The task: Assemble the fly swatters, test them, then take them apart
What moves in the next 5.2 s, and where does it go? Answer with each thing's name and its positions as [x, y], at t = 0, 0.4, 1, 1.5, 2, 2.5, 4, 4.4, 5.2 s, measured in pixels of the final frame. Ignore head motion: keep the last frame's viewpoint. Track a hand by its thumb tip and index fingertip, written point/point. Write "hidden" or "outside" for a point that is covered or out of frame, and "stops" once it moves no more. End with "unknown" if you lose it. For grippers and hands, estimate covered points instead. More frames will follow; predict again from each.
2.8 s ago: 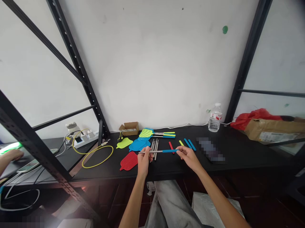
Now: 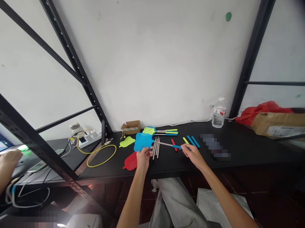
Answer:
metal rod with blue grip: [172, 146] [171, 146] [172, 147] [172, 147] [172, 147] [172, 148] [169, 149] [167, 148] [166, 148]
left hand: [149, 147]/[148, 150] [148, 148]/[147, 151] [148, 149]/[147, 151] [148, 149]/[147, 150] [148, 150]/[146, 153] [150, 150]/[148, 152] [152, 146]/[155, 150] [149, 145]/[152, 150] [149, 145]/[151, 150]
right hand: [182, 145]/[184, 153] [182, 146]/[184, 152] [181, 146]/[183, 152] [181, 146]/[182, 151] [180, 147]/[179, 149] [181, 147]/[181, 154] [180, 146]/[179, 155] [177, 149]/[176, 151] [179, 148]/[178, 154]

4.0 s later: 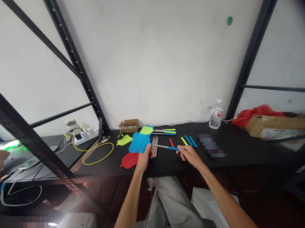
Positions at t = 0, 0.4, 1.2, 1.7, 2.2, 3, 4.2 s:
metal rod with blue grip: [168, 148] [166, 147] [164, 147] [168, 149] [170, 136] [163, 133] [164, 133]
blue swatter head: [140, 143] [138, 143] [137, 143] [139, 143] [148, 129] stops
left hand: [150, 144]/[153, 148] [148, 144]/[150, 148] [147, 144]/[149, 149] [151, 146]/[153, 151] [159, 151]/[157, 144] [157, 152]/[157, 152] [156, 143]/[154, 144]
right hand: [179, 146]/[177, 154] [176, 149]/[174, 150] [177, 147]/[176, 154] [175, 151]/[173, 149] [178, 139]/[176, 138] [170, 134]/[170, 136] [173, 144]/[172, 144]

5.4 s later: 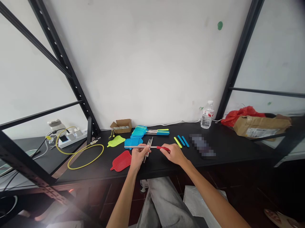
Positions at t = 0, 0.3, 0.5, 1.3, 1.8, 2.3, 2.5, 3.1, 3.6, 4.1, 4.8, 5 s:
red swatter head: [122, 161] [122, 161] [122, 161] [122, 161] [122, 161] [122, 161] [128, 158] [134, 151] [137, 137] [137, 138] stops
red handle grip: [163, 148] [162, 150] [162, 150] [163, 148] [163, 148] [163, 148] [163, 147] [164, 146] [168, 143] stops
telescopic metal rod: [142, 147] [142, 147] [142, 147] [148, 146] [150, 147] [149, 145] [149, 143] [151, 141] [156, 136] [156, 138] [155, 140] [155, 141]
left hand: [149, 146]/[148, 147] [152, 147]/[151, 149] [153, 149]/[152, 149] [148, 146]/[149, 146] [146, 145]/[147, 145] [146, 148]/[144, 143] [137, 164]/[131, 150] [133, 151]/[133, 151] [138, 140]/[132, 139] [137, 141]/[131, 139] stops
right hand: [161, 149]/[162, 152] [161, 150]/[162, 153] [160, 151]/[162, 154] [161, 149]/[162, 151] [161, 149]/[163, 152] [162, 148]/[163, 152] [162, 147]/[163, 151] [163, 146]/[164, 150] [168, 140]/[167, 147] [168, 140]/[168, 148] [166, 142]/[166, 149] [166, 142]/[166, 148]

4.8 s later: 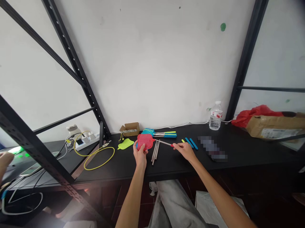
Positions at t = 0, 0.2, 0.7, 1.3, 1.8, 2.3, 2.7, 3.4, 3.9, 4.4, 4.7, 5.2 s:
red swatter head: [145, 141] [145, 143] [144, 143] [145, 142] [145, 142] [141, 143] [140, 143] [139, 143] [136, 143] stops
red handle grip: [176, 146] [176, 147] [176, 147] [177, 148] [176, 147] [174, 148] [174, 148] [173, 147] [170, 146] [168, 145] [168, 146] [168, 147]
telescopic metal rod: [163, 142] [163, 144] [162, 146] [163, 145] [163, 145] [161, 146] [160, 146] [159, 145] [155, 145] stops
left hand: [145, 143]/[138, 140] [144, 144]/[138, 142] [143, 144]/[137, 141] [144, 144]/[138, 141] [144, 145]/[139, 142] [150, 144]/[152, 144] [150, 144]/[152, 144] [149, 143]/[151, 143] [146, 143]/[148, 142] [145, 143]/[147, 142] [146, 143]/[149, 142] [147, 143]/[150, 143]
right hand: [174, 144]/[175, 151] [174, 144]/[174, 150] [173, 146]/[174, 150] [174, 146]/[175, 152] [176, 146]/[173, 147] [177, 151]/[173, 147] [177, 150]/[173, 146] [174, 146]/[173, 144] [173, 146]/[173, 144] [175, 144]/[174, 145] [175, 143]/[175, 150] [174, 144]/[173, 150]

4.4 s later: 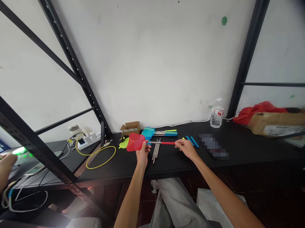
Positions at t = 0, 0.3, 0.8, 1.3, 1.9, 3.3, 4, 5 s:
red swatter head: [136, 142] [137, 141] [137, 142] [143, 135] [142, 139] stops
red handle grip: [169, 143] [169, 144] [169, 146] [167, 134] [167, 137] stops
telescopic metal rod: [154, 142] [155, 143] [155, 143] [156, 134] [156, 138] stops
blue handle grip: [195, 142] [195, 142] [195, 142] [195, 142] hidden [196, 143] [193, 136] [166, 146]
telescopic metal rod: hidden hidden hidden hidden hidden [155, 145] [156, 136] [147, 143]
left hand: [145, 142]/[148, 141] [147, 142]/[149, 141] [147, 141]/[151, 142] [161, 148]/[159, 144] [162, 151]/[161, 147] [158, 150]/[158, 150] [154, 141]/[158, 144] [153, 141]/[152, 143]
right hand: [176, 143]/[175, 144] [176, 141]/[176, 149] [174, 143]/[174, 148] [170, 132]/[169, 133] [186, 137]/[184, 134] [198, 146]/[199, 143] [195, 139]/[195, 138] [167, 147]/[169, 149]

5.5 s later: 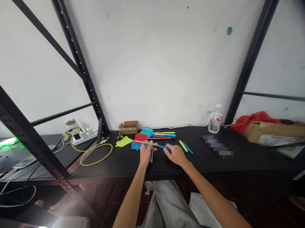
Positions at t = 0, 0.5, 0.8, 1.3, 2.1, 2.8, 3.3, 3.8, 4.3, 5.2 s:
telescopic metal rod: [145, 142] [147, 143] [148, 143] [150, 142] [151, 141] [155, 139] [156, 137] [154, 140] [152, 146] [153, 144]
blue swatter head: [136, 146] [136, 146] [136, 146] [136, 146] [136, 146] [143, 147] [139, 143] [136, 131] [140, 140] [135, 140]
left hand: [152, 141]/[150, 143] [154, 142]/[152, 144] [159, 144]/[157, 144] [152, 141]/[153, 143] [151, 142]/[151, 141] [140, 152]/[138, 149] [129, 141]/[131, 140] [136, 137]/[133, 139] [140, 141]/[140, 146] [143, 142]/[143, 147]

